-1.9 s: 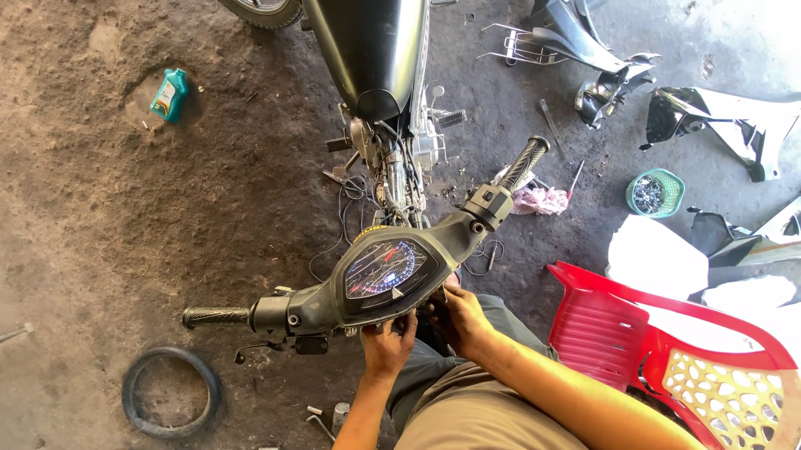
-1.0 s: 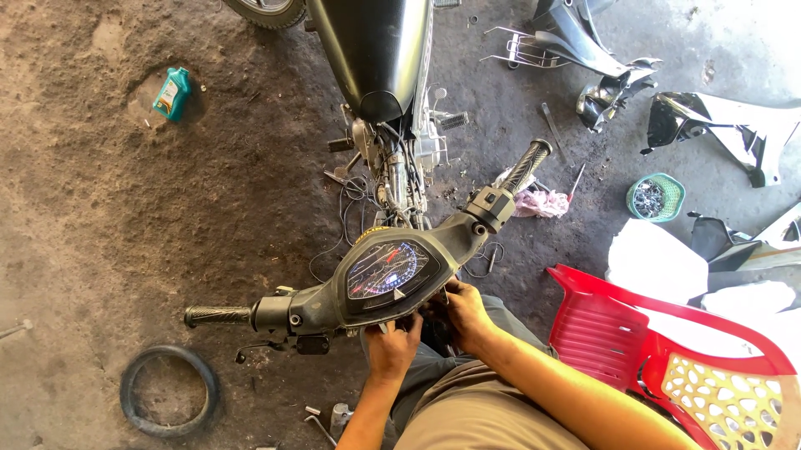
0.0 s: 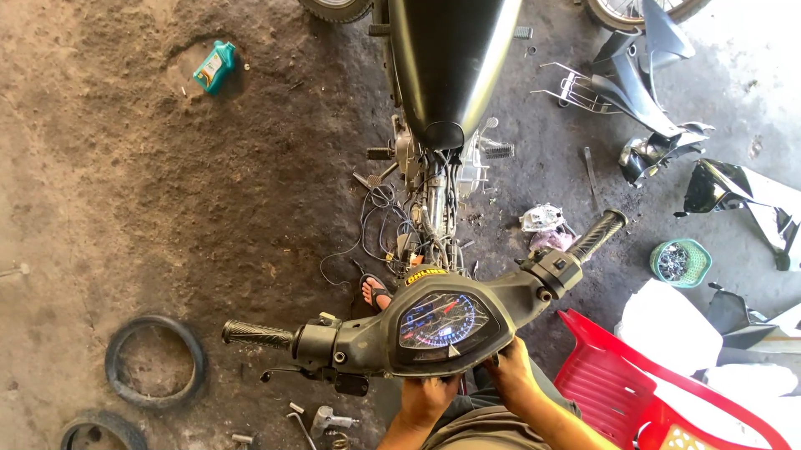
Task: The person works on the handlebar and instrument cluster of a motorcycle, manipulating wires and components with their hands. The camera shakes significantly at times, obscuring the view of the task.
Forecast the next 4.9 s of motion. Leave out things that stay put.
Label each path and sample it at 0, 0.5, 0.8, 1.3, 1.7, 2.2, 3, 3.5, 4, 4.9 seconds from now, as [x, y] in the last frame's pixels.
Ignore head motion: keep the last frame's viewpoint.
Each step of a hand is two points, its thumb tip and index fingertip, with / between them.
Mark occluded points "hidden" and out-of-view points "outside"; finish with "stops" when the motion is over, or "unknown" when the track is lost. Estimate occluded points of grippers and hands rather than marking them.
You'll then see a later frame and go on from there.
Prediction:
left hand: [462, 363]/[446, 341] [456, 367]/[450, 347] [455, 371]/[447, 353] [456, 363]/[449, 342] [448, 356]/[446, 337] [449, 362]/[442, 343] [448, 359]/[434, 339] [445, 355]/[439, 342] [453, 364]/[447, 347] [442, 360]/[440, 348]
right hand: [476, 348]/[474, 332] [477, 348]/[473, 332] [479, 350]/[475, 336] [487, 348]/[481, 334] [484, 339]/[479, 329] [479, 344]/[474, 328] [468, 345]/[467, 338] [470, 342]/[465, 337] stops

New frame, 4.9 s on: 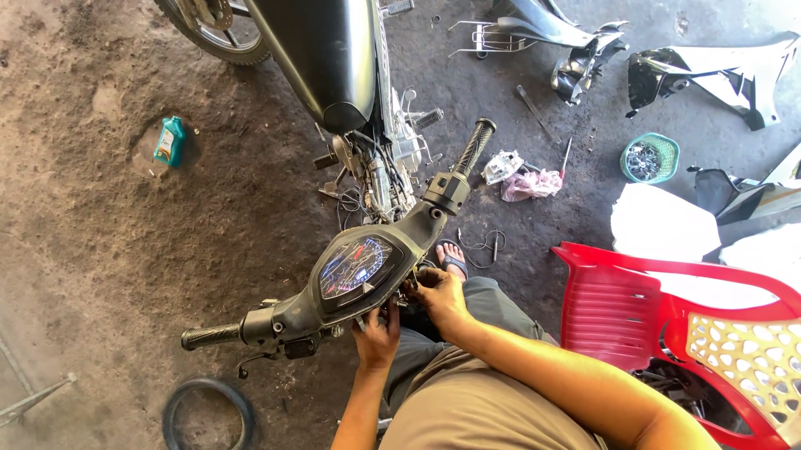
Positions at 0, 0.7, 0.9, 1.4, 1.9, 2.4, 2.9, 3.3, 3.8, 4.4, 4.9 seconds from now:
right hand: [406, 281]/[407, 280] [407, 278]/[404, 281] [407, 277]/[404, 281] [413, 273]/[409, 273] [410, 284]/[405, 281] [416, 272]/[406, 273] [422, 295]/[413, 294] [410, 309]/[407, 300] [411, 303]/[406, 293] [415, 292]/[407, 281] [415, 290]/[408, 280]

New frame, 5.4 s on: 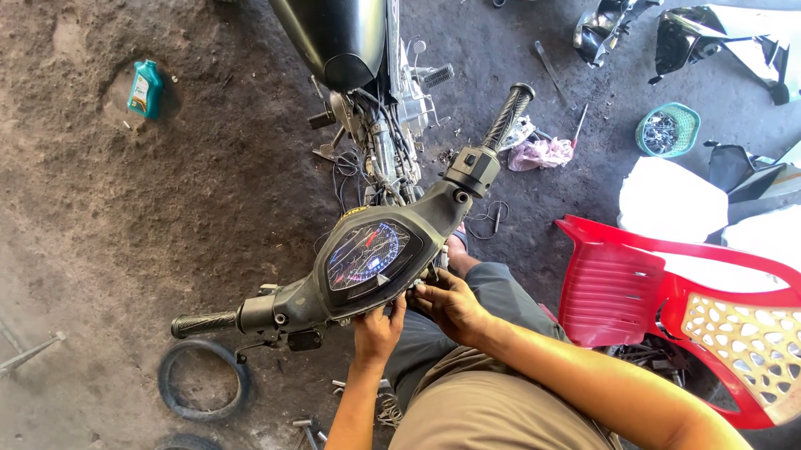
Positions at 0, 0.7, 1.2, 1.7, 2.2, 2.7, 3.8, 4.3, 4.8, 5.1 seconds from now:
bundle of wires with connectors: [419, 286] [421, 284] [424, 282] [425, 280] [423, 280] [421, 281] [420, 284] [407, 308] [417, 292] [421, 286]
left hand: [402, 293]/[395, 283] [403, 288]/[404, 271] [395, 293]/[406, 270] [395, 292]/[404, 267] [394, 294]/[402, 270] [392, 292]/[404, 267] [395, 291]/[397, 275] [388, 308]/[384, 298] [394, 302]/[391, 293] [405, 292]/[404, 281]
right hand: [424, 287]/[418, 272] [427, 288]/[420, 269] [429, 287]/[425, 270] [430, 286]/[425, 268] [428, 285]/[423, 268] [426, 287]/[422, 272] [422, 289]/[419, 278] [408, 312]/[405, 297] [415, 305]/[415, 290] [430, 289]/[424, 278]

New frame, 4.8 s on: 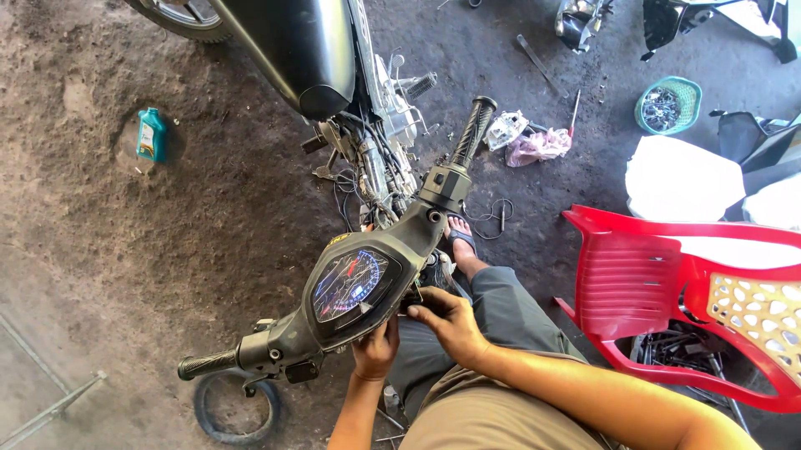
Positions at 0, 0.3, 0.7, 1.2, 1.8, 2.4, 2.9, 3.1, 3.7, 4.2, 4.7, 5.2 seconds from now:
left hand: [392, 310]/[387, 301] [399, 300]/[397, 289] [399, 299]/[396, 286] [402, 299]/[398, 283] [399, 295]/[397, 282] [394, 295]/[388, 281] [389, 296]/[393, 284] [388, 295]/[392, 281] [388, 297]/[394, 282] [387, 296]/[386, 282] [402, 316]/[396, 303] [400, 317]/[402, 313]
right hand: [411, 312]/[411, 297] [425, 295]/[420, 284] [424, 291]/[420, 283] [425, 290]/[421, 281] [426, 290]/[423, 284] [426, 289]/[422, 284] [424, 289]/[422, 284] [425, 289]/[423, 283] [422, 290]/[421, 282] [424, 292]/[424, 283] [423, 297]/[422, 283] [420, 307]/[420, 286]

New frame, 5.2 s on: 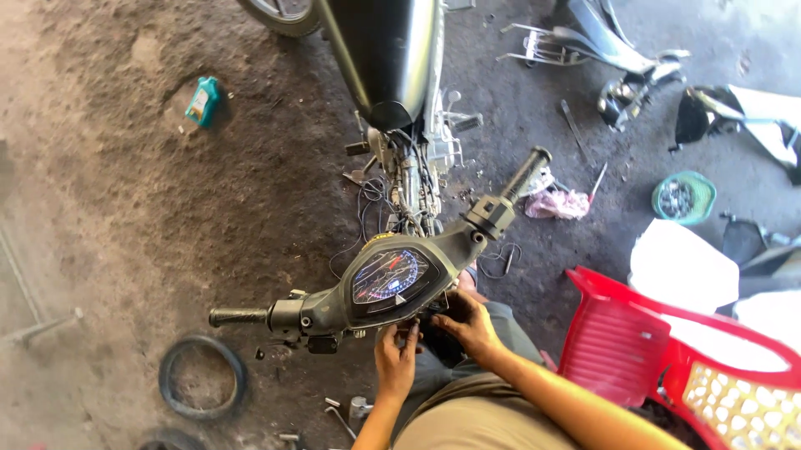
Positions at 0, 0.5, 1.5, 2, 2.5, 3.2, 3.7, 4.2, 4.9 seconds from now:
bundle of wires with connectors: [428, 315] [440, 322] [399, 350] hidden hidden hidden hidden hidden hidden
left hand: [415, 326]/[416, 322] [433, 350]/[432, 342] [346, 317]/[324, 282] unknown
right hand: [435, 320]/[438, 300] [452, 316]/[450, 302] [545, 321]/[543, 311] [537, 110]/[536, 109] [525, 199]/[522, 194] [525, 193]/[532, 194] [520, 198]/[510, 188] [528, 196]/[524, 191] [439, 91]/[417, 63]

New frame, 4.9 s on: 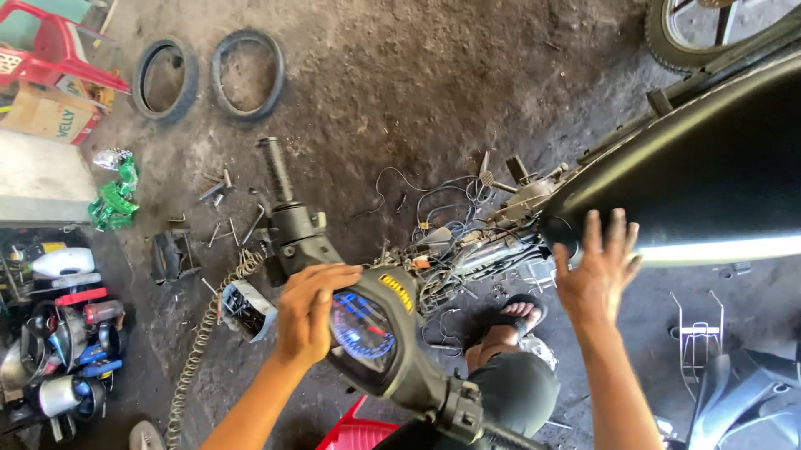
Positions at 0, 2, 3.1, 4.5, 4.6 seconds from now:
right hand: [564, 250]/[599, 212] [527, 313]/[531, 313] [679, 305]/[684, 299] [400, 325]/[399, 313] [406, 325]/[403, 315]

